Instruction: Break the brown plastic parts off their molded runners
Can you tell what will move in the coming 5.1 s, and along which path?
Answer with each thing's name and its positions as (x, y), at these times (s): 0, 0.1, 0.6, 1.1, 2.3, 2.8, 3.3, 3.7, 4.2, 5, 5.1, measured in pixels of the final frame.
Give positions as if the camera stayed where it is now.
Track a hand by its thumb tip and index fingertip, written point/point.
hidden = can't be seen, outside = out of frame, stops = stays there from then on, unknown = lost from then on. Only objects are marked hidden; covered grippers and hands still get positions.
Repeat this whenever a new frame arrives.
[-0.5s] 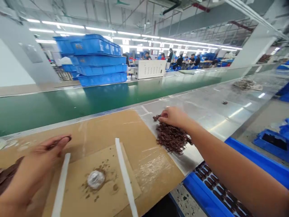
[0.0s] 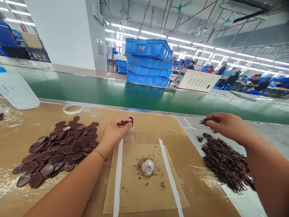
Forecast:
brown oval plastic base: (131, 121) (131, 122) (131, 126) (131, 126) (128, 125) (132, 124) (155, 139) (159, 139) (158, 140) (154, 145) (153, 144)
small brown plastic figurine: (203, 122) (188, 127) (163, 135) (150, 158) (150, 160) (165, 146) (169, 136) (165, 138) (163, 139) (160, 141) (159, 141)
left hand: (134, 122)/(130, 121) (135, 123)/(129, 121) (133, 126)/(132, 120) (132, 127)/(134, 125) (133, 129)/(134, 125) (137, 128)/(137, 122) (162, 142)/(160, 132) (163, 144)/(162, 133) (162, 143)/(163, 135) (160, 143)/(158, 140) (159, 142)/(156, 139)
right hand: (206, 123)/(202, 125) (190, 127)/(186, 128) (164, 137)/(157, 130) (150, 157)/(151, 161) (152, 160)/(153, 166) (161, 142)/(163, 143) (172, 133)/(169, 130) (166, 139)/(167, 138) (164, 142)/(165, 141) (160, 144)/(165, 149) (159, 145)/(164, 150)

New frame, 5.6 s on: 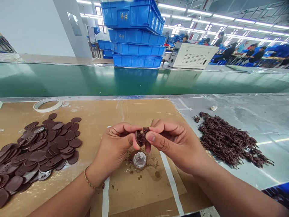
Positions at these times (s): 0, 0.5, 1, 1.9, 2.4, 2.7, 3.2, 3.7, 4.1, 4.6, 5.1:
brown oval plastic base: (139, 138) (139, 138) (140, 138) (141, 139) (141, 139) (141, 138) (140, 139) (140, 139) (142, 139) (147, 135) (149, 132)
small brown plastic figurine: (144, 134) (144, 134) (146, 133) (152, 130) (153, 131) (151, 130) (151, 130) (150, 130) (152, 131) (157, 125) (151, 126)
left hand: (147, 134)/(142, 130) (147, 134)/(142, 130) (148, 135)/(142, 131) (146, 134)/(145, 125) (146, 134)/(145, 123) (144, 133)/(144, 123) (144, 133)/(146, 124) (144, 132)/(144, 122) (146, 135)/(144, 122) (145, 134)/(147, 126) (148, 133)/(146, 125)
right hand: (145, 138)/(150, 143) (146, 138)/(151, 144) (148, 137)/(151, 143) (153, 131)/(153, 140) (152, 132)/(155, 143) (150, 132)/(152, 142) (154, 131)/(153, 143) (148, 134)/(153, 142) (152, 131)/(159, 141) (156, 126)/(158, 130) (166, 111)/(161, 118)

